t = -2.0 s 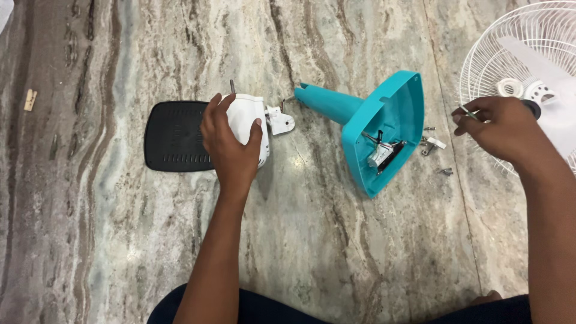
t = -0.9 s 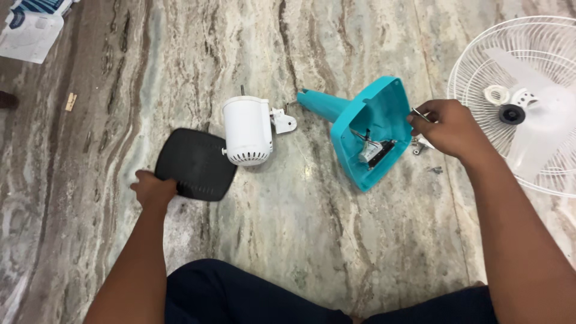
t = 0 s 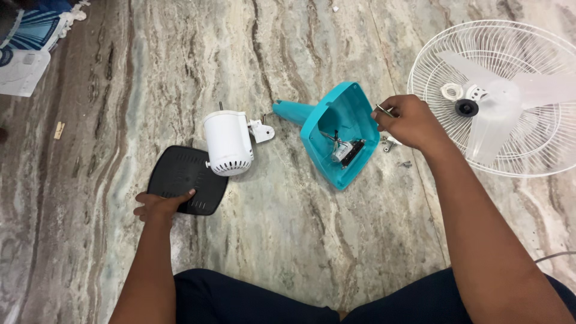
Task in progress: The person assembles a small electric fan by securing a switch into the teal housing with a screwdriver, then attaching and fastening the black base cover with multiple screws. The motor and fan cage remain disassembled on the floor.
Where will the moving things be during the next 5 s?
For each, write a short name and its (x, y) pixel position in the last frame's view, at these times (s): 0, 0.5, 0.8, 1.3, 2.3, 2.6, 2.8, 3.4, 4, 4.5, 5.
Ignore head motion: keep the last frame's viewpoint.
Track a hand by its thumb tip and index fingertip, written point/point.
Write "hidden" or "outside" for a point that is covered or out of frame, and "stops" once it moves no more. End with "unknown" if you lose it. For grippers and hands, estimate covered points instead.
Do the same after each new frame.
black base cover: (187, 180) (152, 170) (285, 143) (403, 65) (312, 99) (305, 102) (301, 104) (298, 105) (300, 111) (327, 138) (323, 144)
teal fan housing: (334, 131) (334, 131) (334, 131) (334, 131) (276, 144) (268, 142) (258, 131) hidden hidden (310, 119) (309, 121)
green screwdriver: (386, 112) (386, 106) (396, 125) (500, 81) (397, 101) (387, 108) (386, 111) (383, 111) (379, 106) (374, 123) (372, 123)
left hand: (193, 193)/(139, 198) (120, 176)/(109, 182) (318, 209)/(309, 213) (316, 181)/(310, 170) (269, 143)/(282, 127) (266, 141)/(296, 127) (274, 145)/(281, 126) (283, 143)/(285, 131) (293, 149)/(288, 137) (330, 179)/(309, 155) (319, 164)/(302, 148)
right hand: (375, 116)/(379, 117) (369, 108)/(372, 111) (374, 89)/(354, 109) (465, 70)/(463, 63) (370, 98)/(367, 92) (360, 103)/(358, 98) (359, 106)/(358, 97) (355, 106)/(357, 94) (352, 108)/(357, 89) (355, 134)/(361, 108) (350, 132)/(359, 103)

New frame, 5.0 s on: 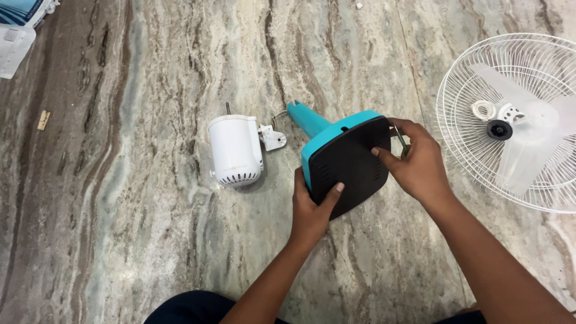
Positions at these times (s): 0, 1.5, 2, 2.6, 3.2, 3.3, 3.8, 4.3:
black base cover: (350, 167) (350, 167) (350, 166) (346, 176) (328, 171) (329, 170) (329, 170) (334, 175)
teal fan housing: (331, 137) (330, 135) (329, 134) (318, 124) (403, 213) (388, 205) (325, 168) (270, 137)
green screwdriver: (402, 144) (408, 133) (410, 133) (405, 130) hidden hidden hidden hidden
left hand: (340, 184)/(319, 164) (331, 178)/(317, 147) (322, 174)/(305, 150) (306, 165)/(300, 154) (268, 147)/(280, 139) (258, 150)/(283, 140) (282, 152)/(290, 147) (310, 167)/(294, 144)
right hand: (376, 152)/(388, 121) (379, 132)/(386, 120) (383, 130)/(390, 119) (379, 128)/(378, 117) (378, 129)/(355, 137) (381, 127)/(352, 140) (368, 143)/(352, 134) (373, 145)/(357, 135)

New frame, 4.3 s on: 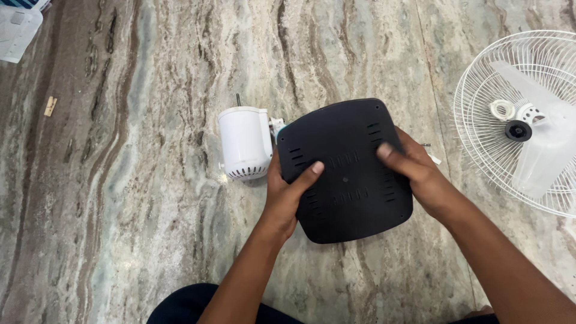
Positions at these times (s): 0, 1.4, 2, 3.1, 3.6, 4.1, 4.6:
black base cover: (344, 173) (335, 144) (329, 145) (325, 145) (327, 149) (329, 150) (319, 138)
teal fan housing: (280, 131) hidden hidden hidden hidden (276, 102) (278, 103)
green screwdriver: hidden hidden hidden hidden (447, 171) (451, 162) (539, 132)
left hand: (320, 164)/(303, 140) (299, 150)/(302, 136) (292, 148)/(295, 136) (295, 150)/(291, 133) (299, 153)/(294, 136) (301, 156)/(295, 137) (298, 144)/(293, 132)
right hand: (386, 144)/(368, 132) (392, 129)/(372, 130) (369, 178)/(367, 130) (444, 198)/(449, 183) (442, 190)/(445, 181) (432, 179)/(442, 175) (504, 143)/(512, 144)

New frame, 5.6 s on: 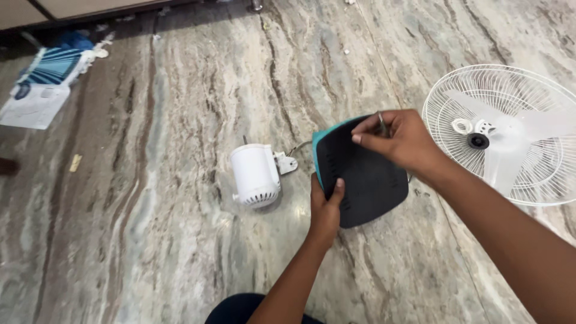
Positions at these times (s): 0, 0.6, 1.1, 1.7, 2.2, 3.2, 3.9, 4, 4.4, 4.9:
black base cover: (362, 173) (357, 179) (365, 184) (373, 185) (374, 186) (369, 182) (373, 181) stops
teal fan housing: (320, 138) (315, 136) (321, 141) (330, 146) (330, 146) (332, 143) (342, 146) stops
green screwdriver: (383, 127) (385, 151) (373, 156) (367, 156) (372, 158) (382, 163) (386, 172) (387, 169) (381, 166) (383, 166)
small silver screw: hidden (350, 153) (337, 156) (333, 155) (333, 158) (337, 152) (350, 152) stops
left hand: (340, 173)/(332, 163) (320, 175)/(328, 168) (327, 176)/(338, 178) (338, 179)/(342, 184) (340, 180)/(344, 185) (341, 178)/(341, 186) (349, 176)/(341, 183) (348, 176)/(340, 183) (352, 177)/(342, 185) (353, 178)/(344, 185)
right hand: (356, 137)/(356, 132) (357, 161)/(351, 151) (345, 163)/(338, 155) (341, 160)/(335, 152) (341, 160)/(335, 154) (368, 175)/(368, 152) (376, 177)/(374, 163) stops

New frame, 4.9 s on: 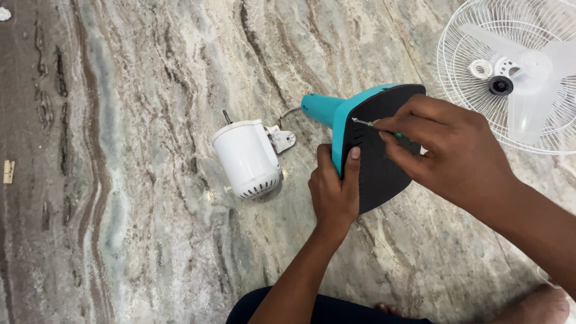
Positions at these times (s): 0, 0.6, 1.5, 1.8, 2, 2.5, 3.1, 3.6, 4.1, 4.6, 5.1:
black base cover: (381, 149) (380, 152) (372, 155) stops
green screwdriver: (392, 132) (390, 133) (377, 143) (377, 143) (375, 143) (379, 144) (374, 142) (381, 145) (383, 145) (373, 139) (372, 139)
small silver screw: (355, 120) (355, 120) (353, 132) stops
left hand: (356, 148)/(345, 157) (356, 148)/(343, 159) (352, 143)/(332, 139) stops
right hand: (387, 141)/(382, 129) (384, 142)/(389, 130) (381, 154)/(381, 143) (382, 154)/(380, 143) (381, 153)/(380, 142) (381, 155)/(386, 141) (381, 155)/(392, 147) (381, 156)/(392, 149) (381, 156)/(393, 143) (381, 154)/(394, 151) (383, 157)/(388, 145)

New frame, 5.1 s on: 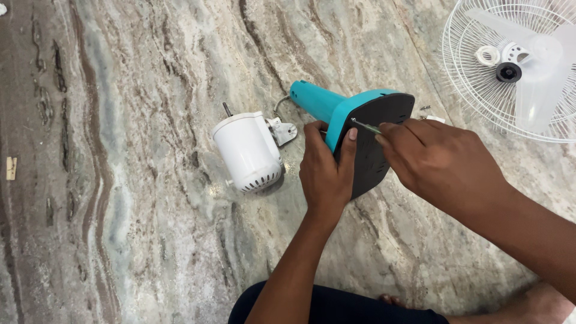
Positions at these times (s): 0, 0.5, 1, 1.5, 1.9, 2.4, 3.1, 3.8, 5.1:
left hand: (355, 129)/(329, 128) (355, 130)/(329, 128) (355, 130)/(329, 127) (354, 129)/(329, 128) (355, 130)/(330, 128) (356, 129)/(331, 128) (356, 129)/(330, 127) (354, 130)/(330, 127) (353, 129)/(325, 112)

